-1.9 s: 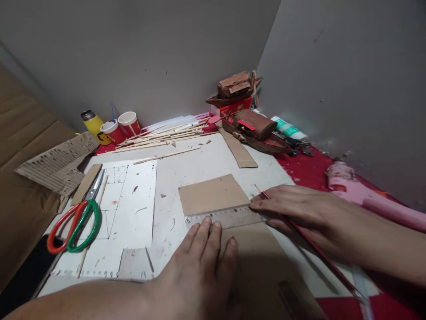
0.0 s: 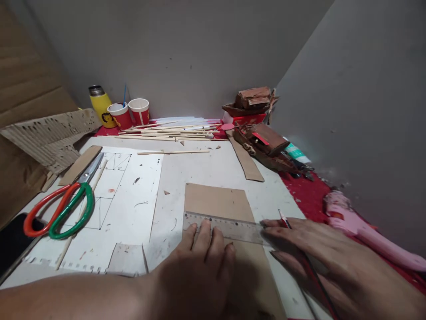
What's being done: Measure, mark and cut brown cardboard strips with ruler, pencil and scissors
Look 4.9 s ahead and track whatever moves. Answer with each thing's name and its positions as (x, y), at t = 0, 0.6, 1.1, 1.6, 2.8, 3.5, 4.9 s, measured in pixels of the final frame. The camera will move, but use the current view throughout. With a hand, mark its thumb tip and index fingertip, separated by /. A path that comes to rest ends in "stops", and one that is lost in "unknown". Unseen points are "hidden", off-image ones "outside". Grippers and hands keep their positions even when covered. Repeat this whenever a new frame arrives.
red and black pencil: (308, 265) (306, 262) (308, 262) (309, 264) (309, 265) (311, 201) (296, 202)
left hand: (242, 306)/(231, 246) (241, 302)/(232, 248) (240, 301)/(234, 250) (243, 307)/(235, 250) (241, 311)/(238, 250) (216, 297)/(232, 238) (217, 295)/(235, 236)
right hand: (283, 248)/(264, 233) (291, 255)/(266, 236) (297, 255)/(268, 236) (292, 250)/(267, 241) (282, 249)/(265, 238) (256, 206)/(261, 216) (248, 210)/(255, 221)

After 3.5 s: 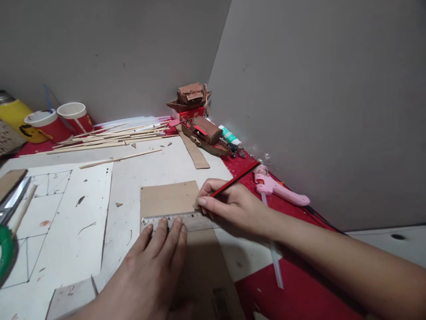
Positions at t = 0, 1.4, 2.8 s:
left hand: (181, 298)/(188, 233) (182, 295)/(189, 230) (195, 297)/(188, 231)

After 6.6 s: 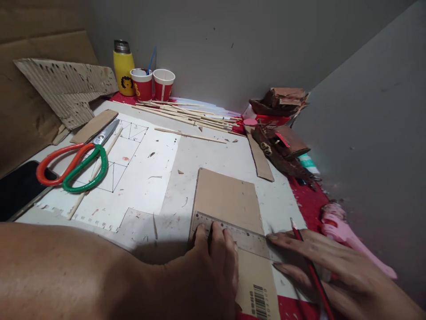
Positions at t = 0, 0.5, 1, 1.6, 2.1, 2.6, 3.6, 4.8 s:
clear plastic ruler: (241, 237) (241, 238) (237, 232) (235, 229) (235, 229) (235, 228) (235, 228) (273, 221)
red and black pencil: (314, 272) (316, 277) outside (322, 219) (319, 218) (323, 222) (328, 220) (359, 280)
rectangular brown cardboard piece with barcode: (228, 229) (228, 229) (228, 229) (228, 229) (228, 229) (228, 229) (228, 229) (229, 219)
left hand: (242, 289)/(235, 246) (242, 289)/(238, 247) (239, 290)/(240, 242) (241, 288)/(241, 242) (242, 286)/(240, 242) (239, 287)/(239, 243) (245, 287)/(239, 242) (244, 292)/(239, 281)
right hand: (286, 257)/(269, 242) (286, 256)/(267, 240) (351, 235)/(290, 224) (267, 216)/(273, 229) (264, 217)/(271, 229) (263, 216)/(265, 226) (267, 215)/(268, 226) (317, 252)/(313, 230)

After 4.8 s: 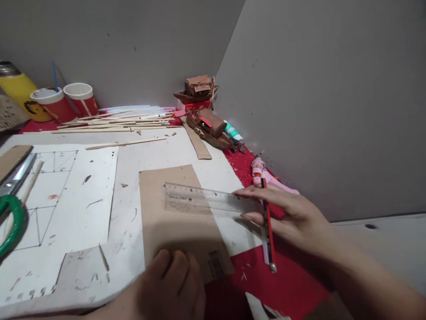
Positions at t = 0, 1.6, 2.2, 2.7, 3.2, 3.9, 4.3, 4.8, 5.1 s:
clear plastic ruler: (212, 201) (192, 231) (193, 232) (199, 231) (200, 230) (196, 231) (193, 227) (190, 227) (189, 226)
red and black pencil: (268, 222) hidden hidden (250, 229) (252, 228) (245, 239) (291, 196) (239, 183) (229, 181)
rectangular brown cardboard piece with barcode: (177, 217) (174, 207) stops
left hand: (197, 282)/(196, 272) (198, 274)/(200, 242) (203, 276)/(197, 240) (209, 291)/(199, 245) (204, 282)/(199, 244) (201, 280)/(198, 241) stops

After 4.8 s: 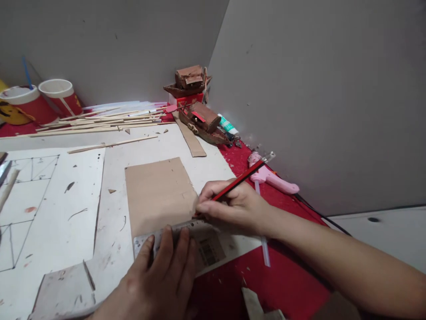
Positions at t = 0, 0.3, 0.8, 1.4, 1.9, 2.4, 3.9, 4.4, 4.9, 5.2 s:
red and black pencil: (234, 185) (224, 182) (221, 183) (222, 184) (225, 186) (283, 197) hidden hidden (238, 238) (268, 208)
rectangular brown cardboard piece with barcode: (166, 211) (166, 211) (166, 211) (166, 211) (166, 211) (166, 211) (167, 188) stops
left hand: (199, 291)/(195, 247) (196, 293)/(194, 247) (197, 291)/(194, 247) (197, 291)/(194, 246) (198, 291)/(193, 246) (196, 285)/(193, 244) (184, 270)/(188, 248) (182, 265)/(178, 239) (183, 262)/(182, 231) (182, 259)/(184, 229)
right hand: (196, 205)/(202, 214) (190, 212)/(201, 213) (191, 213)/(202, 216) (191, 214)/(203, 216) (192, 211)/(204, 217) (210, 190)/(205, 199) unknown

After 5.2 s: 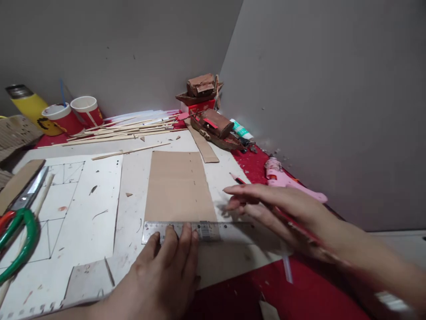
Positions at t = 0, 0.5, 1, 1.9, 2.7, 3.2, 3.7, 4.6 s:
clear plastic ruler: (196, 232) (196, 232) (196, 231) (194, 232) (195, 230) (195, 231) (198, 234) (297, 268)
red and black pencil: (286, 218) (251, 198) (239, 194) (241, 199) (246, 199) (245, 199) (259, 257) outside
left hand: (196, 265)/(197, 235) (195, 263)/(198, 235) (197, 265)/(197, 236) (195, 263)/(198, 236) (196, 267)/(198, 237) (197, 266)/(197, 236) (192, 271)/(198, 236) (171, 156)/(167, 152)
right hand: (246, 209)/(219, 195) (203, 215)/(207, 221) (202, 212)/(208, 222) (203, 214)/(207, 224) (203, 212)/(208, 223) (203, 213)/(207, 224) (231, 252)/(213, 220) outside/(358, 303)

